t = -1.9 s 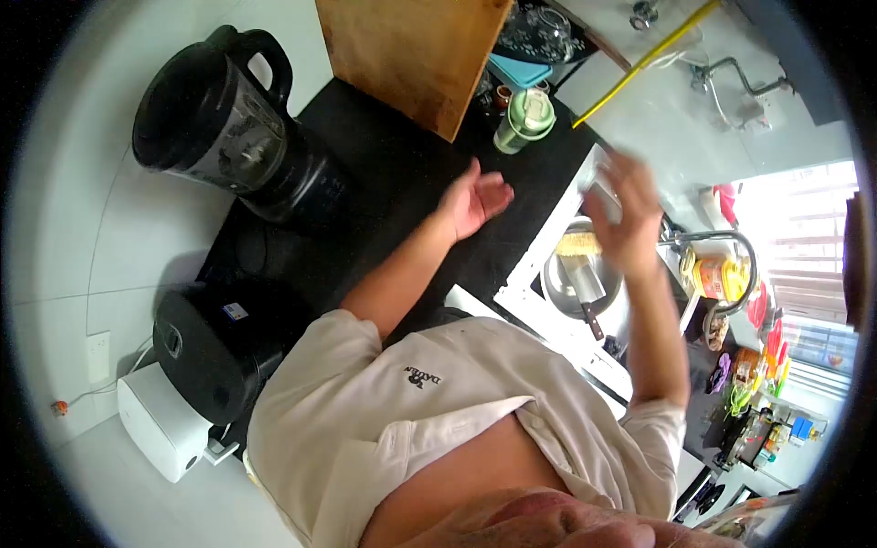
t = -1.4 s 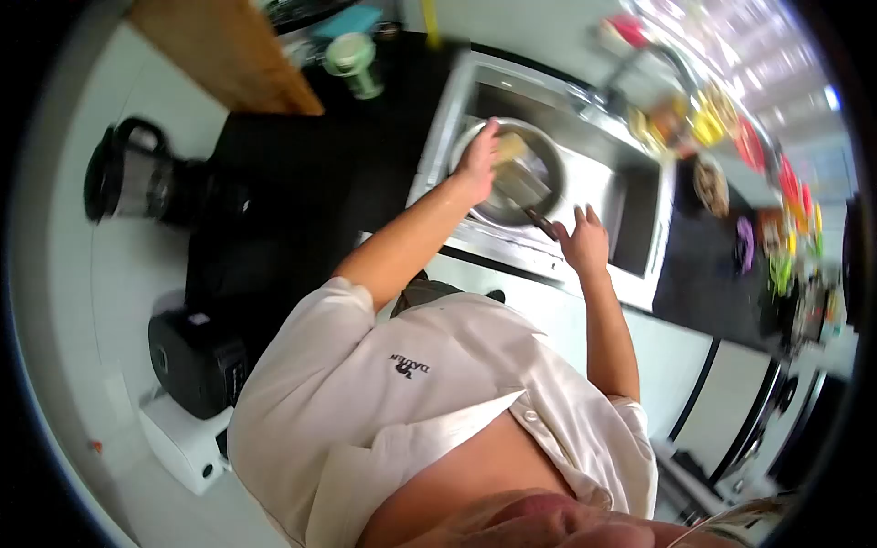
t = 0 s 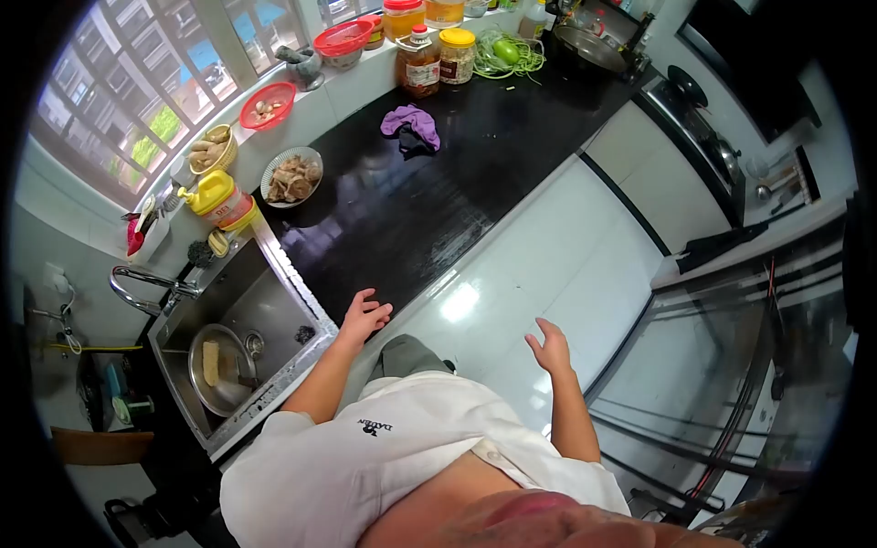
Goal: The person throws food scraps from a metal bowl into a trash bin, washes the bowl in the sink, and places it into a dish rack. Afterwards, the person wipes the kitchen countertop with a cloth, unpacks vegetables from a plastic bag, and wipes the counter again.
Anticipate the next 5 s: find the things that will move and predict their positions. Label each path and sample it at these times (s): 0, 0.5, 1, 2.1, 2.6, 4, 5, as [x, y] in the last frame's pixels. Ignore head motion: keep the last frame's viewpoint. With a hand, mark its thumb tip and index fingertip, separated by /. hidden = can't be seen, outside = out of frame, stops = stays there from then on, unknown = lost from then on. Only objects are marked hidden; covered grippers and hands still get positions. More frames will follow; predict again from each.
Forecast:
purple and black cloth: [411, 129] [411, 129] [405, 116] [553, 124] [380, 183] [548, 74] [548, 74]
clear plastic bag of green vegetables: [507, 53] [507, 53] [507, 53] [507, 53] [507, 53] [505, 52] [548, 51]
left hand: [390, 307]/[374, 292] [430, 219]/[418, 215] [418, 277]/[403, 287] [455, 237]/[446, 241] [461, 278]/[450, 281] [510, 66]/[492, 55] [491, 50]/[492, 48]
right hand: [528, 337]/[538, 321] [515, 215]/[518, 195] [408, 130]/[399, 107] [541, 128]/[546, 117] [368, 188]/[364, 185] [529, 53]/[532, 53] [557, 14]/[553, 13]

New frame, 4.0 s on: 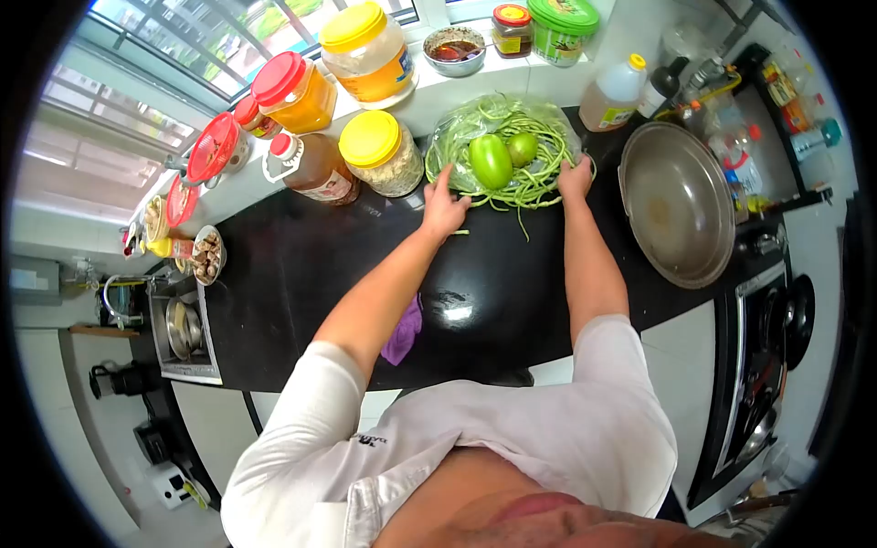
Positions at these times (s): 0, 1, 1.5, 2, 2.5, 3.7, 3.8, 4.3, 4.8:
clear plastic bag of green vegetables: [502, 153] [504, 235] [498, 240] [499, 248] [496, 246] [504, 247] [510, 250] [505, 251] [490, 290]
left hand: [467, 201]/[450, 167] [381, 201]/[383, 199] [393, 198]/[412, 201] [422, 245]/[409, 211] [402, 247]/[389, 218] [399, 229]/[402, 229] [438, 243]/[412, 243] [404, 196]/[409, 209] [547, 291]/[532, 268]
right hand: [564, 160]/[575, 157] [588, 145]/[594, 131] [493, 266]/[495, 251] [517, 244]/[519, 230] [474, 342]/[466, 333] [544, 255]/[547, 235] [532, 265]/[529, 240] [604, 237]/[601, 235] [548, 232]/[546, 229]

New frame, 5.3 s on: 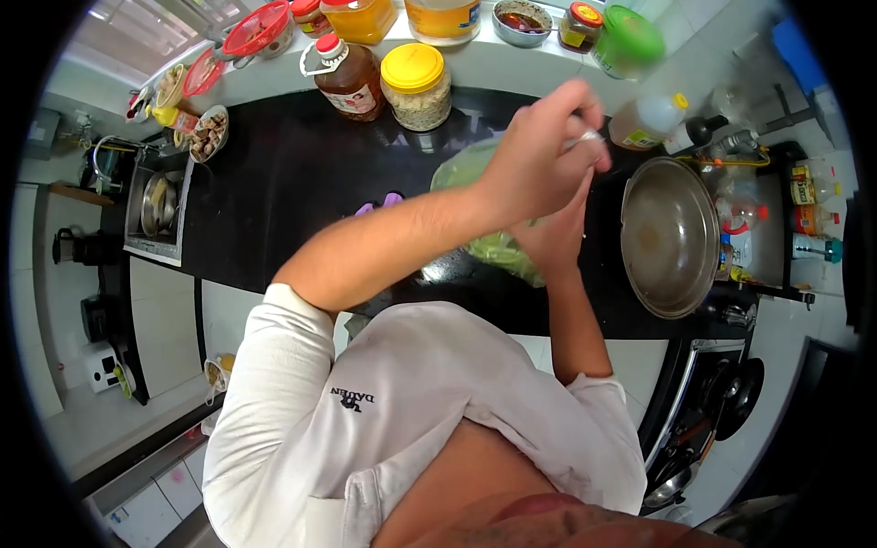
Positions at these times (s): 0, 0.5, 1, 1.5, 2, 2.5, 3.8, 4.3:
purple and black cloth: [381, 204] [381, 204] [381, 204] [366, 229] [358, 231] [569, 304] [598, 270] [488, 264]
clear plastic bag of green vegetables: [493, 212] [508, 116] [519, 126] [505, 115] [507, 127] stops
long green bean: hidden [548, 217] [548, 217] [548, 217] [548, 217] [548, 217] [491, 223] [418, 252]
short green bean piece: hidden [457, 216] [457, 216] [457, 216] [457, 216] [457, 216] [453, 230] [426, 249]
left hand: [598, 146]/[589, 124] [538, 64]/[537, 48] [545, 87]/[544, 55] [381, 273]/[369, 247] [334, 299]/[324, 280] [416, 267]/[404, 228] [453, 220]/[462, 216] [414, 263]/[411, 237]
right hand: [504, 210]/[582, 158] [515, 91]/[537, 65] [491, 162]/[544, 120] [497, 157]/[548, 139] [356, 265]/[357, 240] [577, 306]/[596, 305] [592, 280]/[604, 265] [511, 258]/[517, 245]

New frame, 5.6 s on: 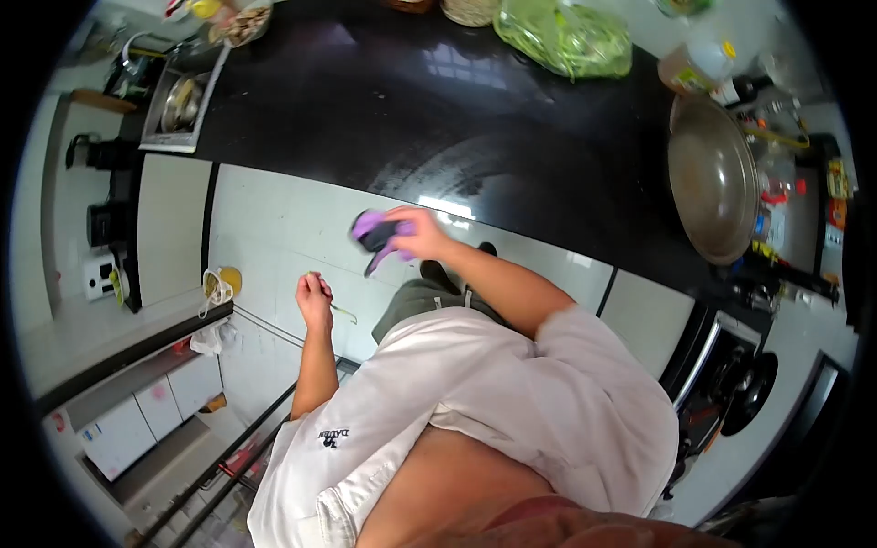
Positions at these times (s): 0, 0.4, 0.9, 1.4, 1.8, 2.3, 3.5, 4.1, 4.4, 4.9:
purple and black cloth: [380, 237] [614, 179] [348, 125] [518, 141] [420, 40] [310, 29] [236, 211] [329, 91] [279, 244] [511, 198]
long green bean: [343, 312] [349, 372] [338, 393] hidden hidden hidden [313, 326] hidden hidden hidden
left hand: [312, 272]/[321, 277] [326, 350]/[332, 355] [313, 370]/[319, 373] [309, 343]/[313, 346] [292, 317]/[297, 322] [279, 291]/[283, 295] [288, 310]/[295, 314] [313, 361]/[318, 364] [301, 367]/[306, 372] [294, 345]/[298, 348]
right hand: [397, 241]/[387, 223] [599, 176]/[619, 161] [345, 150]/[339, 138] [495, 150]/[511, 128] [407, 53]/[413, 36] [315, 39]/[308, 27] [244, 208]/[239, 211] [332, 113]/[321, 99] [288, 240]/[280, 234] [509, 207]/[525, 183]

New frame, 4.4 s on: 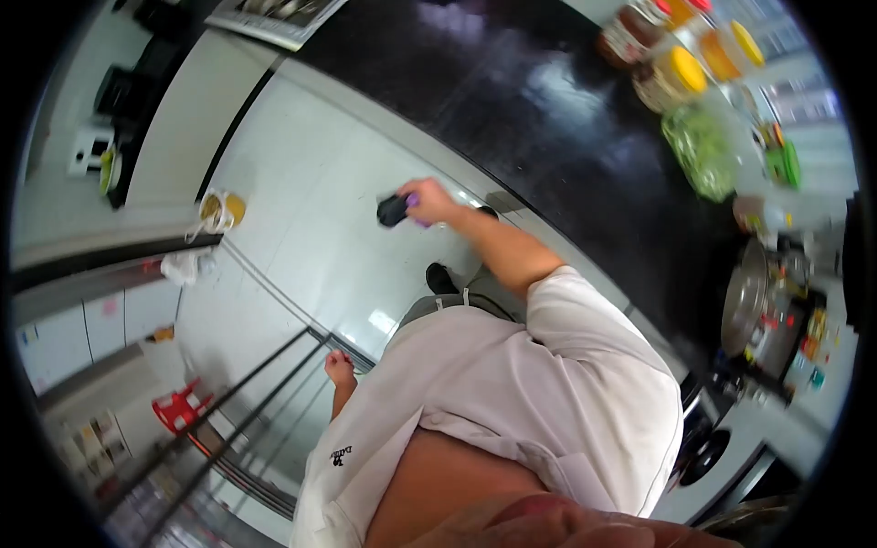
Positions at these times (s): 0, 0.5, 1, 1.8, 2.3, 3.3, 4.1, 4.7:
purple and black cloth: [399, 210] [649, 268] [637, 241] [690, 269] [687, 328] [496, 154] [298, 55] [296, 54]
long green bean: hidden hidden hidden hidden [470, 382] [380, 373] [312, 299] [193, 230]
left hand: [336, 348]/[341, 355] [336, 321]/[339, 326] [389, 322]/[389, 328] [468, 337]/[465, 343] [457, 348]/[458, 350] [349, 351]/[354, 353] [279, 288]/[288, 288] [178, 247]/[179, 246]
right hand: [415, 210]/[404, 199] [646, 274]/[662, 262] [615, 262]/[621, 248] [675, 275]/[683, 265] [678, 316]/[686, 311] [483, 176]/[481, 156] [302, 67]/[294, 61] [298, 64]/[298, 56]

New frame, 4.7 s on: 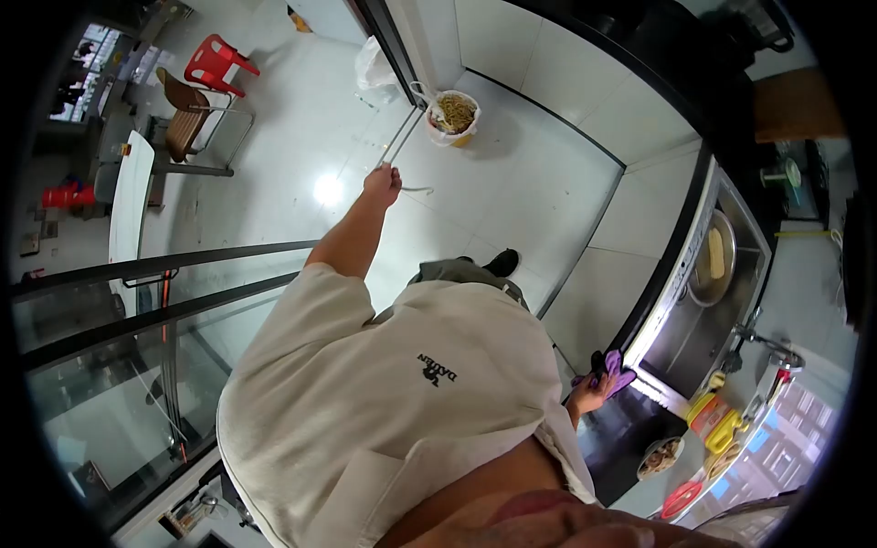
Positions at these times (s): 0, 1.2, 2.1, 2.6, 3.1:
purple and black cloth: [607, 373] [593, 349] [621, 394] [632, 407] [648, 403]
left hand: [388, 163]/[390, 164] [414, 119]/[415, 120] [518, 143]/[517, 142] [576, 190]/[573, 189] [640, 251]/[633, 247]
right hand: [594, 376]/[604, 373] [598, 347]/[610, 354] [622, 401]/[623, 405] [632, 413]/[632, 416] [643, 397]/[646, 407]

